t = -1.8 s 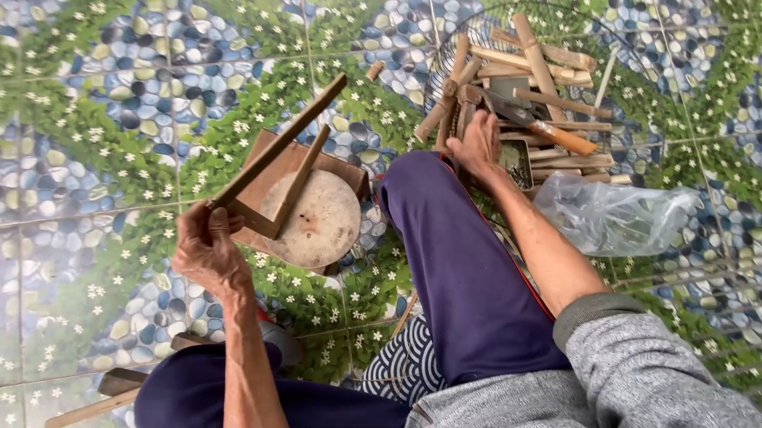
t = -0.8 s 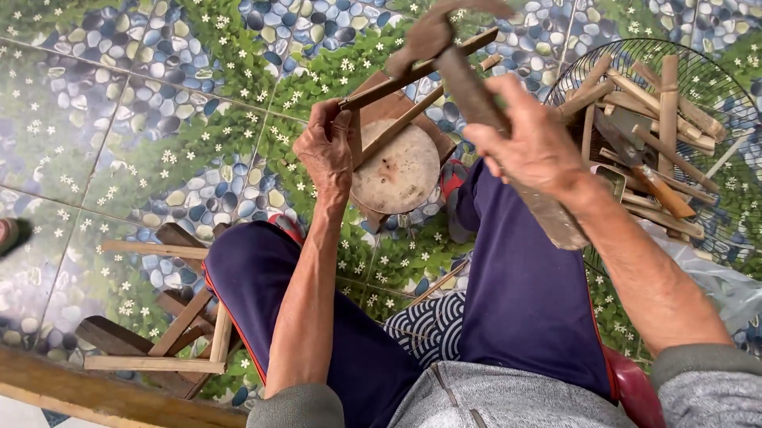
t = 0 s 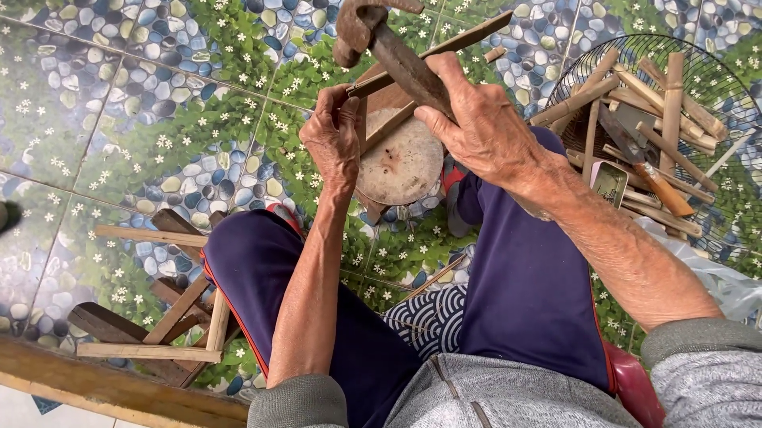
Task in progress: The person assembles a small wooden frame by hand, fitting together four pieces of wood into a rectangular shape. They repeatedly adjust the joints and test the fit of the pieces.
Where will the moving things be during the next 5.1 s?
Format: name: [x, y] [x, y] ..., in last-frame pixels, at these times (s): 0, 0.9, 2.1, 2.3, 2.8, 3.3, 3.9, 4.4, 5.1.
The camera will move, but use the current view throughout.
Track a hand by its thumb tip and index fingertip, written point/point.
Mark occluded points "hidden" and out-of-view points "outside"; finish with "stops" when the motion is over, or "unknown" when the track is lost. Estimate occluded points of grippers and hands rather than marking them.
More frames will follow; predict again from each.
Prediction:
claw hammer with wooden handle: [443, 107] [439, 114] [437, 115] [441, 114] [444, 107] [454, 93] [445, 115] [521, 101] [577, 158]
right hand: [419, 112]/[423, 71] [420, 123]/[419, 89] [419, 124]/[418, 92] [420, 120]/[419, 92] [423, 114]/[421, 83] [424, 98]/[432, 69] [418, 124]/[420, 98] [476, 94]/[481, 69] [566, 147]/[597, 158]

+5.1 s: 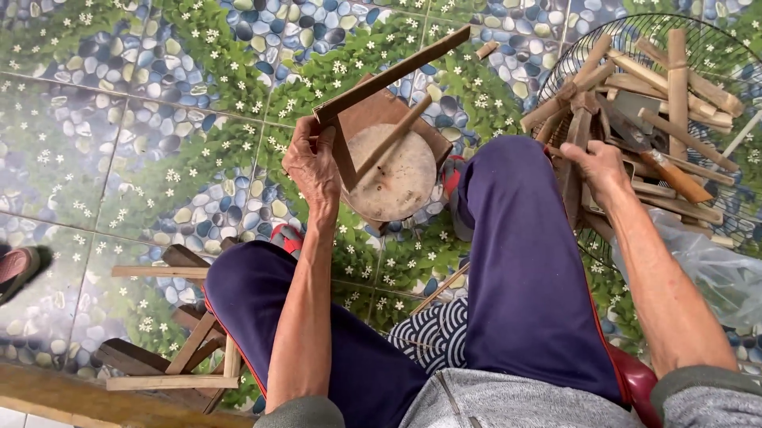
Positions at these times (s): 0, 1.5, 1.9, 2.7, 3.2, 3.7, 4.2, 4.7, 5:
three-sided bamboo frame: [341, 151] [318, 150] [355, 165] [330, 158] [349, 173] [334, 159] [333, 158] [334, 156] [337, 163]
claw hammer with wooden handle: [573, 160] [568, 136] stops
left hand: [328, 129]/[325, 122] [260, 139]/[259, 142] [299, 152]/[301, 159] [298, 131]/[296, 133] [347, 150]/[342, 139] [329, 134]/[324, 130] [321, 128]/[319, 127] [322, 131]/[320, 129] [326, 141]/[324, 136]
right hand: [563, 147]/[597, 157] [376, 124]/[377, 93] [403, 143]/[402, 118] [378, 111]/[370, 98] [327, 94]/[306, 118] [333, 90]/[332, 78] [340, 94]/[341, 84] [339, 101]/[338, 91] [345, 113]/[342, 105]

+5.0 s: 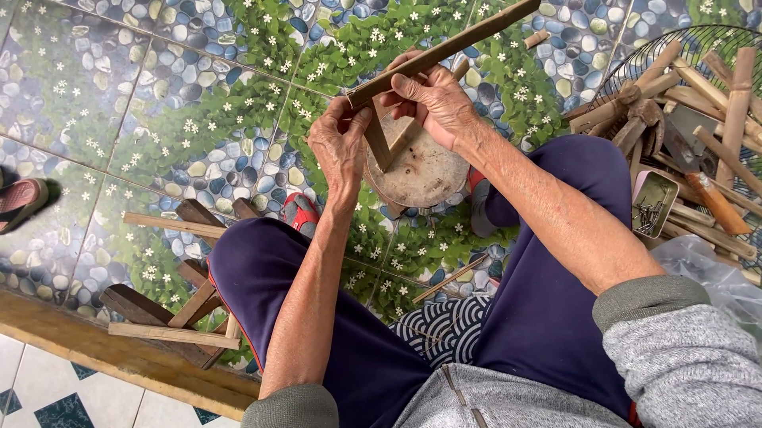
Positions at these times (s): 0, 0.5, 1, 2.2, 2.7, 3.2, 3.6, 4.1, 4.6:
three-sided bamboo frame: [375, 134] [375, 135] [338, 104] [360, 103] [355, 112] [355, 127] [347, 130] [332, 124] [332, 108]
left hand: [366, 108]/[365, 104] [369, 119]/[367, 106] [368, 102]/[367, 93] [362, 87]/[366, 83] [359, 88]/[366, 86] [394, 105]/[393, 94] [393, 112]/[395, 105] [371, 101]/[373, 80] [383, 91]/[377, 51]
right hand: [395, 81]/[391, 71] [392, 81]/[391, 70] [417, 59]/[412, 63] [419, 59]/[389, 67] [412, 63]/[418, 11] [418, 56]/[408, 41] [416, 57]/[418, 51] [406, 87]/[410, 67] [394, 85]/[400, 67]

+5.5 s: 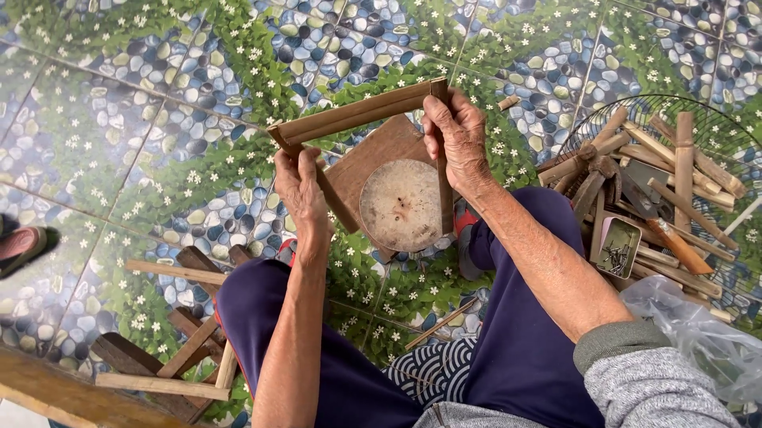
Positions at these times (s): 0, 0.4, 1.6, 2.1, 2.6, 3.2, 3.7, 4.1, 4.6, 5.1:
three-sided bamboo frame: [358, 113] [355, 115] [343, 122] [344, 121] [347, 120] [348, 125] [365, 111] [364, 120] [367, 125] [372, 129]
left hand: [300, 148]/[305, 147] [295, 150]/[306, 154] [285, 151]/[299, 152] [285, 149]/[299, 149] [282, 147]/[287, 148] [287, 144]/[299, 153] [311, 158]/[305, 130] [309, 158]/[291, 138] [315, 162]/[309, 150] [322, 170]/[316, 157]
right hand: [428, 98]/[428, 104] [429, 95]/[425, 102] [421, 101]/[410, 102] [421, 103]/[411, 101] [421, 102]/[413, 102] [421, 101]/[414, 106] [439, 90]/[432, 87] [437, 95]/[428, 90] [441, 101]/[430, 86] [440, 105]/[434, 93]

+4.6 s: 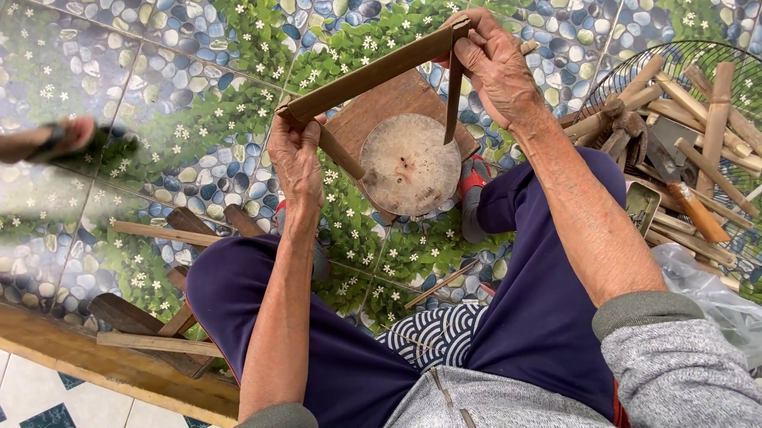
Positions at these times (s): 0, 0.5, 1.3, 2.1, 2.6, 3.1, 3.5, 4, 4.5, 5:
three-sided bamboo frame: [371, 76] [378, 81] [382, 84] [374, 81] [365, 75] [357, 72] [357, 67] stops
left hand: [312, 119]/[306, 105] [321, 129]/[313, 114] [325, 131]/[322, 125] [317, 134]/[320, 115] [298, 119]/[303, 124] [292, 120]/[301, 125] [292, 120]/[302, 122] [293, 119]/[299, 120] [293, 116]/[296, 112] [297, 114]/[300, 117]
right hand: [461, 46]/[448, 27] [459, 52]/[453, 37] [462, 47]/[457, 33] [460, 51]/[456, 39] [451, 54]/[439, 54] [444, 54]/[438, 62] [448, 45]/[433, 44] [452, 41]/[438, 39] [452, 38]/[440, 36] [451, 43]/[441, 43]

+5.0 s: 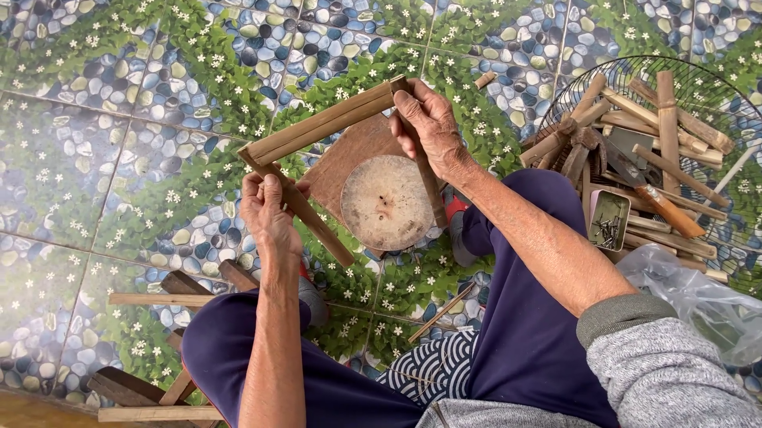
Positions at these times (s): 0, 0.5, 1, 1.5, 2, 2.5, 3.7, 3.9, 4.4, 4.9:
three-sided bamboo frame: [321, 124] [326, 124] [326, 127] [322, 131] [324, 131] [316, 131] [248, 112] [246, 110] [240, 97] [239, 89]
left hand: [269, 173]/[274, 174] [272, 171]/[279, 176] [270, 173]/[279, 177] [263, 168]/[277, 171] [265, 168]/[276, 173] [254, 169]/[270, 177] [231, 171]/[228, 160] [232, 172]/[229, 162] [253, 171]/[246, 160] [255, 172]/[234, 165]
right hand: [398, 96]/[390, 95] [392, 98]/[396, 103] [391, 99]/[395, 106] [389, 100]/[393, 107] [390, 101]/[393, 105] [395, 91]/[386, 109] [379, 114]/[373, 130] [379, 112]/[377, 126] [383, 104]/[375, 117] [378, 108]/[370, 121]

